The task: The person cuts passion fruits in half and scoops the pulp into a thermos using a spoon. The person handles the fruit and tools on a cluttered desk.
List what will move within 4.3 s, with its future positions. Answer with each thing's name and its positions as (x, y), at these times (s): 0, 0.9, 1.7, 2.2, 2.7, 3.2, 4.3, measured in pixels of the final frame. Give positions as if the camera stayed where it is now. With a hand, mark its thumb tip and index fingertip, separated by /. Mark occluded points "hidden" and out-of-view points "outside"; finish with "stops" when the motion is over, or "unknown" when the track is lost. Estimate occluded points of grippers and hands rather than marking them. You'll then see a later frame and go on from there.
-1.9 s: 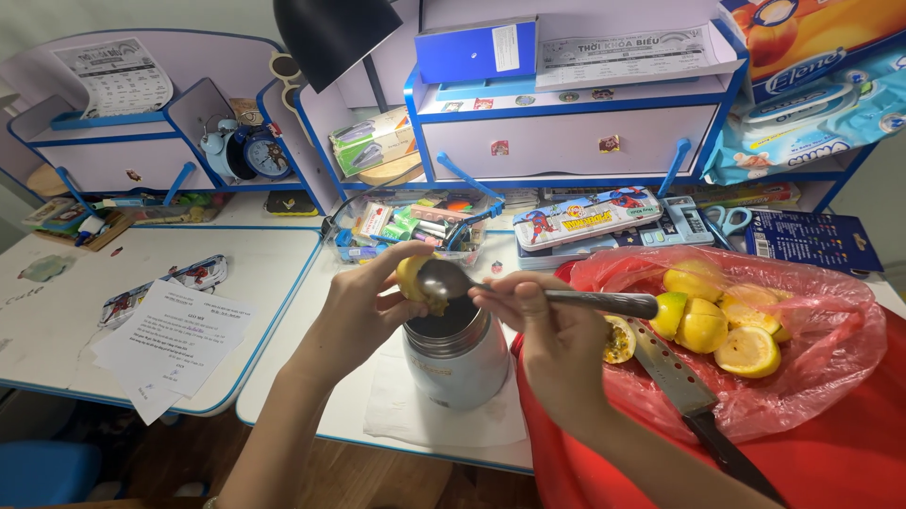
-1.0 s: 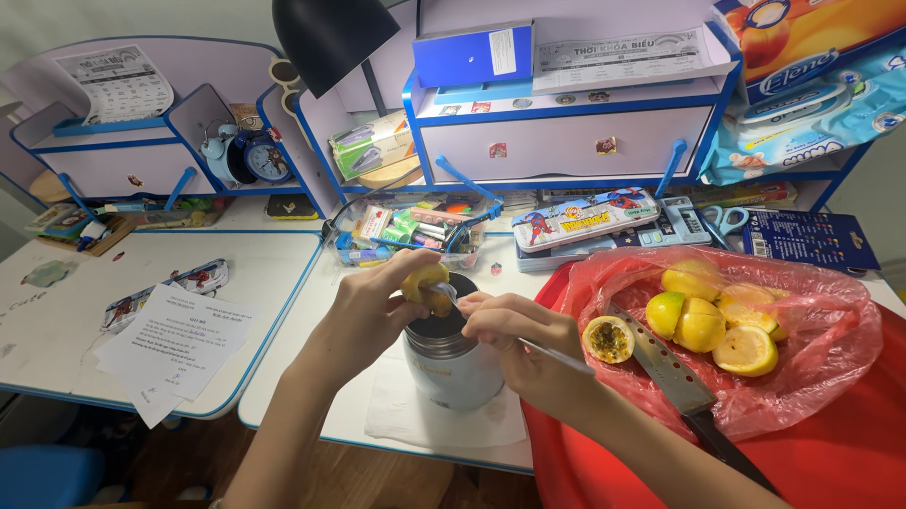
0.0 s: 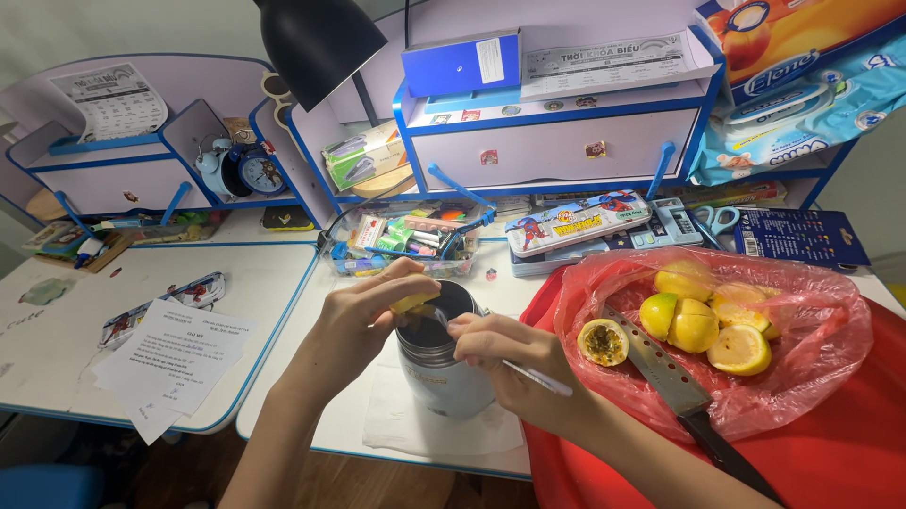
metal spoon: (498, 359) (489, 298) (497, 286) (472, 298) (504, 286) (482, 299) (493, 284)
yellow passion fruit half: (413, 301) (413, 293) (410, 292) (409, 291) (412, 298) (400, 294) (390, 291)
left hand: (408, 318)/(434, 283) (412, 326)/(440, 283) (406, 328)/(439, 282) (405, 323)/(432, 280) (401, 326)/(433, 279) (407, 327)/(426, 279) (395, 312)/(420, 265)
right hand: (477, 340)/(464, 345) (477, 288)/(457, 302) (486, 269)/(466, 283) (456, 289)/(447, 303) (471, 274)/(458, 286) (466, 286)/(452, 300) (468, 273)/(451, 288)

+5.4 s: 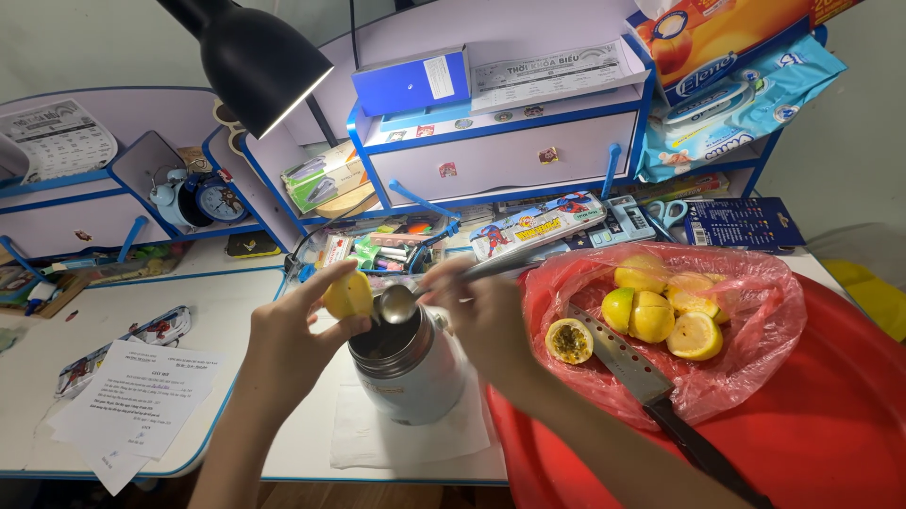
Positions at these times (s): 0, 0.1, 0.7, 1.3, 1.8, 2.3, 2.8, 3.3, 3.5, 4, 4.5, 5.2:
metal spoon: (474, 273) (497, 254) (753, 236) (775, 273) (735, 278) (735, 278) (739, 273) (607, 221) (535, 226) (446, 300) (443, 334) (464, 298)
yellow passion fruit half: (348, 294) (353, 287) (499, 295) (586, 300) stops
yellow passion fruit half: (569, 341) (569, 341) (581, 339) (587, 338) (580, 346) (574, 311) (568, 274) (364, 287) (352, 293) (361, 298) (363, 299) (371, 300)
left hand: (374, 321)/(355, 256) (383, 312)/(354, 248) (610, 320)/(618, 280) (568, 320)/(566, 319) (598, 273)/(572, 293) (595, 333)/(563, 307) (608, 276)/(582, 287) (351, 245)/(383, 269) (321, 274)/(360, 279) (340, 275)/(372, 282) (352, 275)/(373, 285) (369, 284)/(377, 272)
right hand: (445, 269)/(432, 283) (488, 241)/(465, 255) (743, 217)/(716, 233) (778, 250)/(751, 262) (722, 267)/(704, 284) (725, 268)/(706, 285) (725, 260)/(707, 271) (605, 203)/(587, 211) (512, 222)/(497, 221) (447, 300)/(429, 302) (433, 341)/(421, 343) (442, 304)/(432, 311)

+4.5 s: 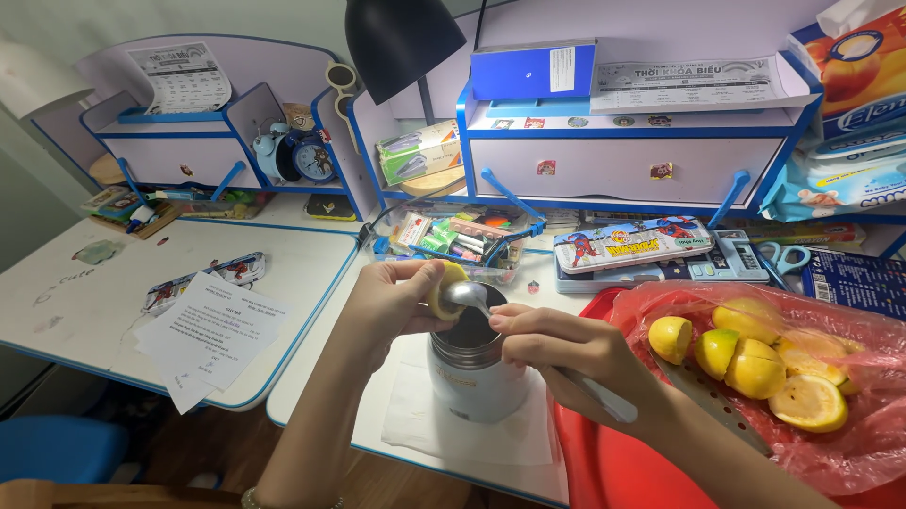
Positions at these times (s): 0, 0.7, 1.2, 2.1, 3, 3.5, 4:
metal spoon: (535, 346) (557, 310) (521, 341) (545, 322) (552, 324) (539, 348) (528, 355)
left hand: (438, 262)/(452, 275) (453, 274)/(459, 263) (440, 262)/(457, 265) (452, 269)/(466, 261) (446, 284)/(457, 257) (440, 288)/(452, 259) (445, 292)/(454, 262)
right hand: (522, 351)/(511, 351) (531, 312)/(518, 317) (511, 339)/(497, 338) (524, 316)/(512, 321) (523, 316)/(512, 321) (513, 331)/(504, 335) (502, 333)/(495, 332)

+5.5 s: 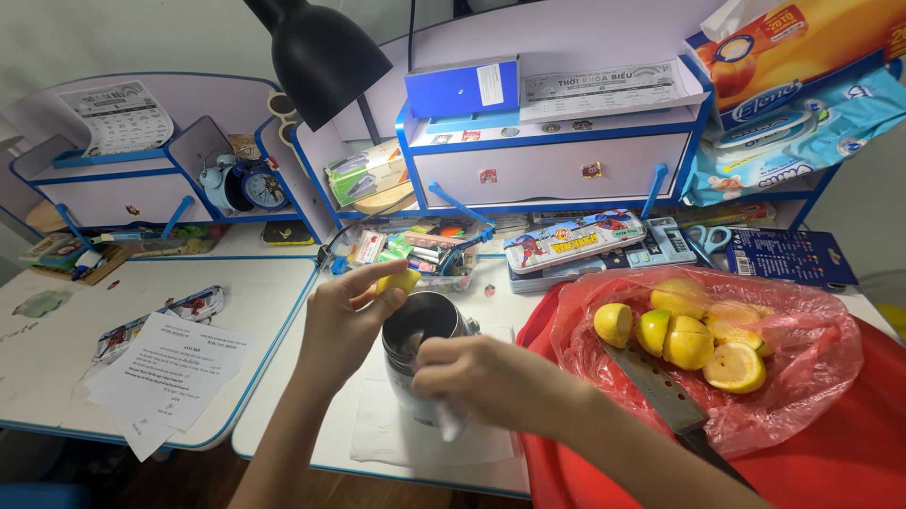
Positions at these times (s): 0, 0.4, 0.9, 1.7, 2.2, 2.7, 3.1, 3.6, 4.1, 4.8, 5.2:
metal spoon: (432, 382) (521, 299) (870, 301) (805, 404) (739, 397) (807, 386) (753, 415) stops
black-handled kitchen knife: (685, 421) (685, 421) (685, 421) (685, 421) (685, 421) (685, 421) (685, 421) (703, 426) (772, 392) (774, 410) (798, 381)
yellow passion fruit half: (398, 283) (400, 278) (690, 319) hidden hidden hidden hidden (735, 297) stops
whole yellow-green passion fruit: (679, 298) (679, 298) (679, 298) (705, 297) (708, 297) (710, 296) (728, 300) (616, 328) (626, 337) (628, 351) (643, 354)
left hand: (402, 292)/(406, 262) (406, 284)/(400, 255) (677, 331)/(663, 303) (693, 298)/(684, 292) (711, 300)/(698, 285) (721, 315)/(686, 283) (746, 314)/(697, 291) (637, 345)/(597, 321) (642, 360)/(603, 333) (633, 362)/(611, 332) (644, 368)/(632, 336)
right hand: (453, 397)/(442, 396) (505, 303)/(492, 306) (808, 296)/(790, 297) (780, 419)/(765, 398) (693, 462)/(692, 422) (760, 431)/(788, 415) (759, 431)/(779, 417) (723, 477)/(741, 443) (823, 429)/(835, 438) (858, 446)/(797, 409) (853, 391)/(894, 419)

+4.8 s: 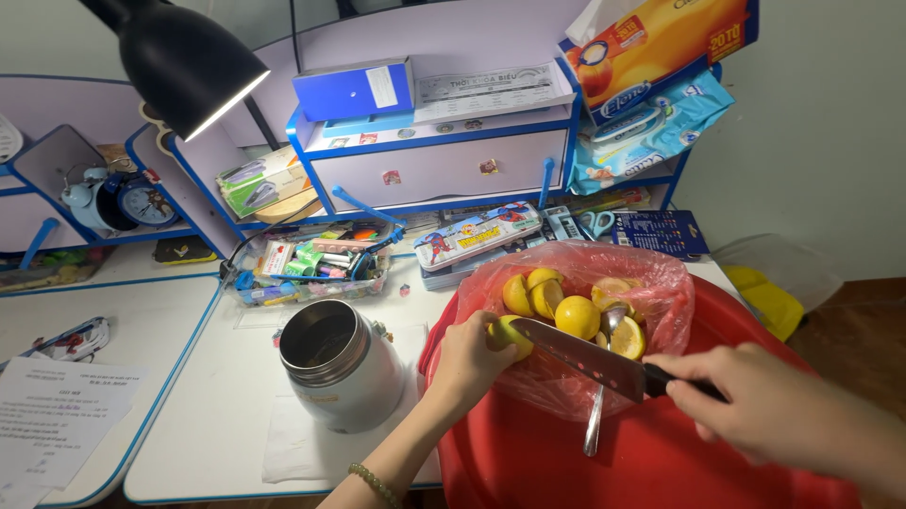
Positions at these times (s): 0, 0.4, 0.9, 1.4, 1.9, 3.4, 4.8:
black-handled kitchen knife: (623, 372) (625, 344) (604, 317) (589, 297) (607, 336) (584, 376) (574, 390)
right hand: (678, 391)/(641, 368) (659, 347)/(688, 365) (622, 302)/(651, 317) (615, 291)/(647, 303) (649, 341)/(630, 338) (610, 411)/(629, 410) (594, 425)/(616, 423)

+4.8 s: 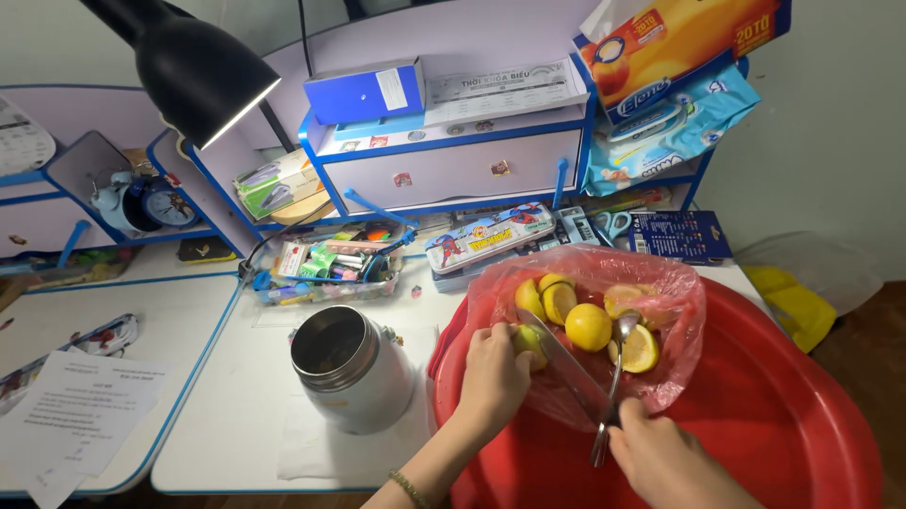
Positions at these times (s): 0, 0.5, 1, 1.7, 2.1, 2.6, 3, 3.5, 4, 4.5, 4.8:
black-handled kitchen knife: (592, 393) (583, 408) (591, 412) (668, 406) (620, 411) (539, 415) stops
whole yellow-green passion fruit: (528, 345) (525, 344) (529, 336) (505, 319) (505, 281) (319, 305) (298, 313) (300, 315) (296, 316) (293, 313) (288, 308)
left hand: (528, 354)/(515, 330) (523, 351)/(507, 329) (523, 336)/(501, 323) (521, 320)/(500, 328) (491, 272)/(498, 292) (321, 306)/(299, 291) (313, 324)/(287, 287) (312, 339)/(289, 284) (301, 345)/(277, 298) (299, 343)/(281, 295) (290, 318)/(278, 284)
right hand: (612, 429)/(634, 428) (603, 445)/(625, 438) (618, 451)/(638, 445) (680, 440)/(690, 447) (620, 432)/(629, 398) (407, 309)/(426, 307) (299, 319)/(315, 293) (309, 327)/(310, 301) (324, 318)/(301, 293) (318, 325)/(300, 291) (305, 324)/(280, 286)

